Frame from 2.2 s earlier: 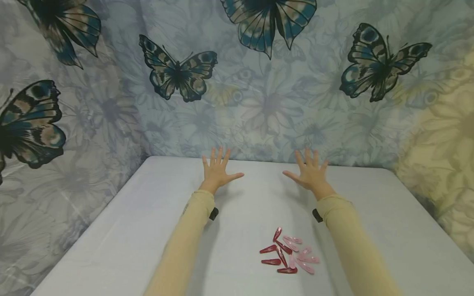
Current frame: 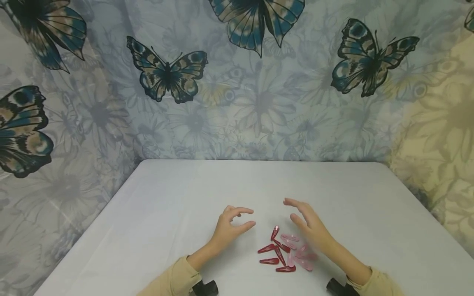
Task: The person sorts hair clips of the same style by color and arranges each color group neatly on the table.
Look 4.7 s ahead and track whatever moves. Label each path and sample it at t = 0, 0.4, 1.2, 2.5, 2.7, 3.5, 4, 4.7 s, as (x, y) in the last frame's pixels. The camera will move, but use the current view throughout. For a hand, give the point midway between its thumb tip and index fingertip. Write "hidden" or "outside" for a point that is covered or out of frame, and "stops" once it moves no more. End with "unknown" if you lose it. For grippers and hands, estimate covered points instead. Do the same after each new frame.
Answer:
left hand: (260, 218) (264, 229) (271, 238) (273, 245) (273, 247) (271, 245) (268, 244) (268, 242)
right hand: (295, 208) (292, 223) (286, 248) (283, 252) (284, 253) (286, 254) stops

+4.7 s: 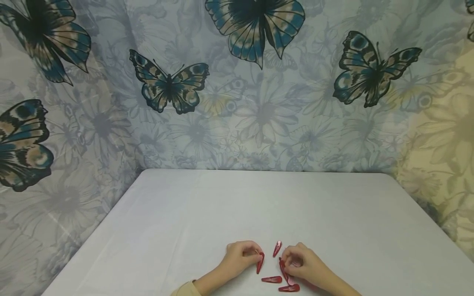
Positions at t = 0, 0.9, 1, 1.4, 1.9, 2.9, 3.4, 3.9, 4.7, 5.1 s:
red snap hair clip: (260, 262) (244, 239) (243, 237) (237, 230) (229, 224) (214, 214) (208, 210) (206, 209) (202, 206) (202, 206)
left hand: (270, 256) (253, 234) (252, 233) (245, 226) (237, 219) (221, 210) (215, 206) (212, 206) (206, 205) (206, 206)

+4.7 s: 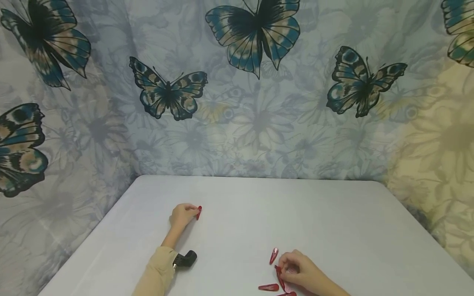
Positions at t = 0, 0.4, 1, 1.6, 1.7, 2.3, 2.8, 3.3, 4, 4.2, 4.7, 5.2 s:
red snap hair clip: (279, 271) (279, 271) (279, 271) (279, 271) (279, 271) (280, 270) (280, 263) (278, 260) (266, 236) (261, 230) (255, 223) (240, 216)
right hand: (287, 274) (287, 274) (288, 275) (288, 274) (288, 274) (288, 272) (289, 263) (285, 259) (272, 236) (268, 232) (261, 224) (246, 217)

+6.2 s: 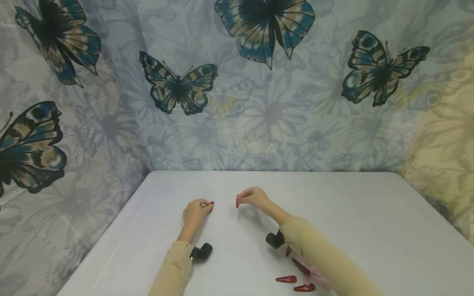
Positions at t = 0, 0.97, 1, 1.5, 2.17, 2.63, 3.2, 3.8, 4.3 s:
red snap hair clip: (238, 201) (225, 203) (224, 203) (221, 205) stops
right hand: (244, 201) (231, 202) (231, 202) (228, 204) (227, 205) (227, 205) (226, 205) (226, 206) (229, 197)

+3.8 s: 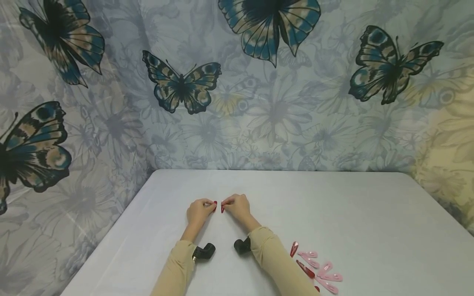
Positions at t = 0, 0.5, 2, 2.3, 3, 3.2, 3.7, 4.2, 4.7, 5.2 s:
red snap hair clip: (294, 248) (294, 248) (294, 248) (294, 248) (295, 253) (294, 252) (293, 248) (292, 246) (293, 246) (290, 237)
right hand: (229, 206) (233, 197) (306, 237) (305, 247) (302, 249) (301, 248) (300, 243) (301, 243) (300, 242) (297, 234)

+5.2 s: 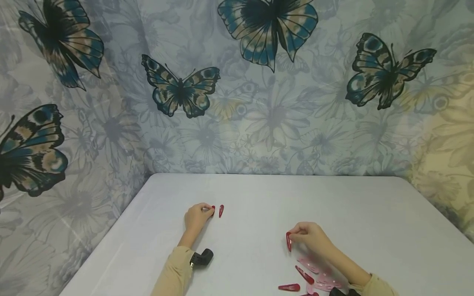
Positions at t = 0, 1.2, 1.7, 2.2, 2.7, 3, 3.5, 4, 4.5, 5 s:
red snap hair clip: (289, 241) (271, 215) (261, 204) (252, 203) (244, 204) (239, 207) (233, 209) (231, 210) stops
right hand: (296, 238) (280, 212) (269, 201) (261, 201) (253, 201) (248, 204) (242, 206) (240, 208) stops

